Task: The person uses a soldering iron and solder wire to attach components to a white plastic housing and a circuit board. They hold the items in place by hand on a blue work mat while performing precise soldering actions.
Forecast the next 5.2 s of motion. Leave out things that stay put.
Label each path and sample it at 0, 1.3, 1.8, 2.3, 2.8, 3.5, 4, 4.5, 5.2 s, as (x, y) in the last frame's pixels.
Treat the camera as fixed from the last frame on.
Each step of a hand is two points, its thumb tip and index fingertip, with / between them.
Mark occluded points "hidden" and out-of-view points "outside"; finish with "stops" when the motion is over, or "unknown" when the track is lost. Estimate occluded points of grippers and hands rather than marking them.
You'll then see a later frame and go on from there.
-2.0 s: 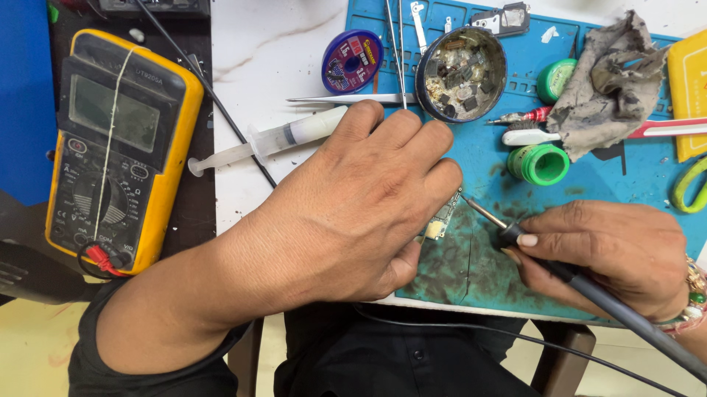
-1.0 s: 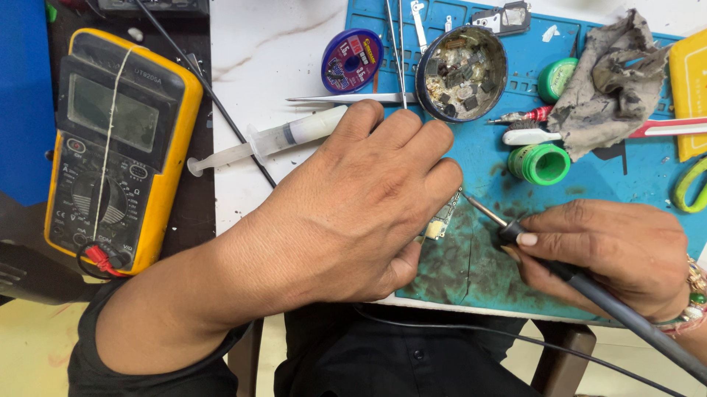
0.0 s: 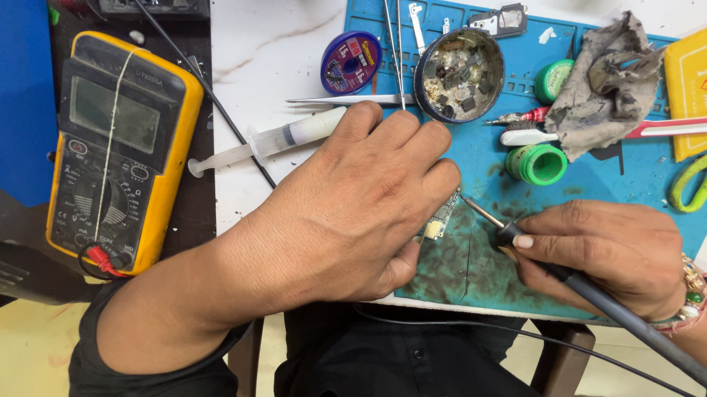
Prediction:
soldering iron with grey-black handle: (578, 282) (579, 280) (581, 275) (559, 292) (604, 274) (581, 309) (593, 322) (583, 286) (576, 282)
right hand: (516, 253)/(525, 237) (517, 251)/(534, 232) (515, 242)/(534, 219) (536, 262)/(503, 252) (540, 244)/(545, 219) (528, 263)/(527, 249) (525, 272)/(543, 260) (516, 255)/(530, 236) (512, 249)/(517, 235)

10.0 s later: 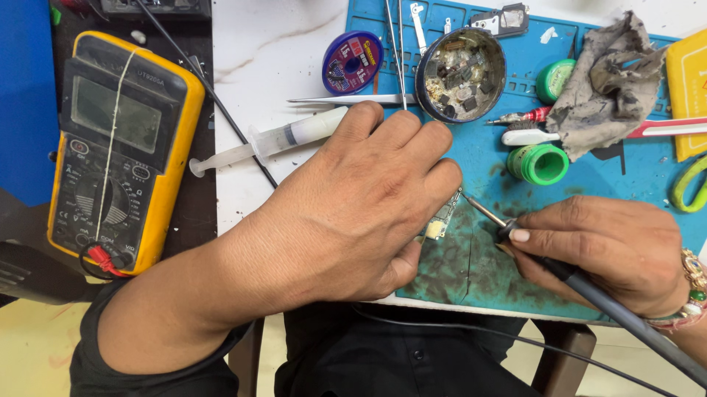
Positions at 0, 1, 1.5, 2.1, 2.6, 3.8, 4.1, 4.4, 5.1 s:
soldering iron with grey-black handle: (577, 280) (574, 282) (576, 280) (573, 281) (576, 277) (539, 325) (578, 308) (580, 282) (580, 283)
right hand: (518, 250)/(521, 231) (516, 252)/(516, 234) (516, 249)/(517, 231) (515, 248)/(516, 233) (512, 242)/(528, 221) (529, 294)/(492, 268) (513, 273)/(521, 258) (521, 256)/(539, 233) (517, 257)/(530, 236)

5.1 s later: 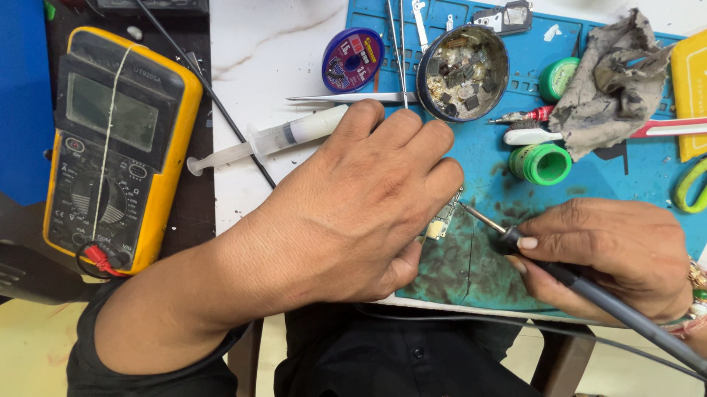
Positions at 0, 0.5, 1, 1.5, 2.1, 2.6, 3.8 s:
left hand: (404, 239)/(419, 190) (403, 243)/(418, 191) (402, 241)/(420, 191) (403, 241)/(421, 191) (403, 242)/(418, 193) (402, 243)/(419, 191) (392, 242)/(405, 199)
right hand: (517, 259)/(531, 238) (518, 255)/(532, 236) (516, 254)/(530, 236) (518, 253)/(531, 234) (515, 256)/(531, 237) (521, 255)/(544, 231) (515, 262)/(532, 239)

